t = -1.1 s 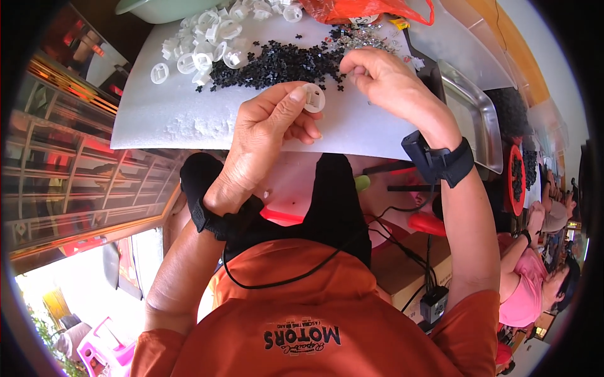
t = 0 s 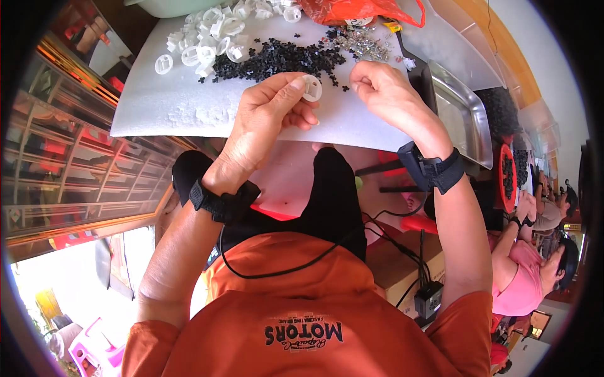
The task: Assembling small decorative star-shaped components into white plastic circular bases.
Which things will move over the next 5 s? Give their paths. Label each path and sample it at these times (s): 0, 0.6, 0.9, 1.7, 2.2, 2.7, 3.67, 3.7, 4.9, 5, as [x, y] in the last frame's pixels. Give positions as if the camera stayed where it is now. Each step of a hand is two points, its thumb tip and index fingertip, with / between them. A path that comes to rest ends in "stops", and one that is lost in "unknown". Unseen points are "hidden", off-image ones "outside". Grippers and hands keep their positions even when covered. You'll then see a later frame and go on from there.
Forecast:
white plastic circular base: [311, 89] [314, 87] [315, 87] [315, 91] [318, 96] [319, 102] [318, 102] [319, 102] [319, 117] [321, 115]
small black star-shaped component: [345, 88] [344, 97] [344, 102] [347, 99] [348, 92] hidden hidden hidden [330, 108] [332, 106]
left hand: [298, 80]/[314, 82] [303, 80]/[317, 83] [303, 78]/[320, 82] [302, 77]/[316, 96] [306, 74]/[317, 103] [311, 68]/[315, 111] [312, 70]/[306, 119] [311, 70]/[306, 119] [311, 113]/[324, 107] [314, 111]/[326, 108]
right hand: [358, 84]/[360, 82] [354, 94]/[357, 89] [356, 98]/[357, 95] [357, 95]/[358, 95] [357, 89]/[357, 96] [325, 86]/[326, 93] [322, 86]/[318, 93] [321, 87]/[318, 93] [334, 117]/[339, 125] [334, 117]/[338, 126]

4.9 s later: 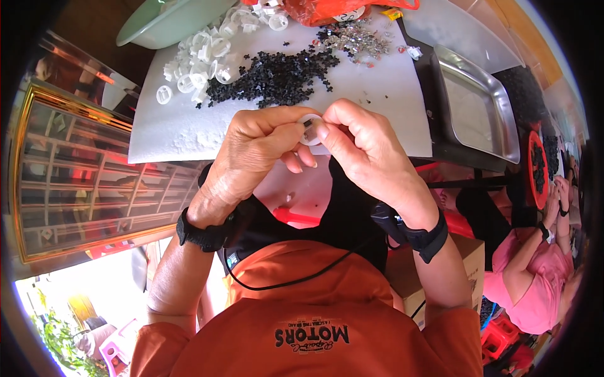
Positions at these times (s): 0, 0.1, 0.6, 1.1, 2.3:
white plastic circular base: [311, 129] [311, 127] [323, 134] hidden hidden
small black star-shaped component: [308, 123] [309, 121] [319, 128] hidden hidden
left hand: [300, 127]/[317, 117] [301, 124]/[319, 118] [308, 129]/[311, 110] [275, 145]/[291, 139] [288, 171]/[294, 160]
right hand: [325, 127]/[333, 134] [324, 127]/[332, 136] [337, 127]/[347, 139] [463, 31]/[462, 35] [361, 7]/[361, 7]

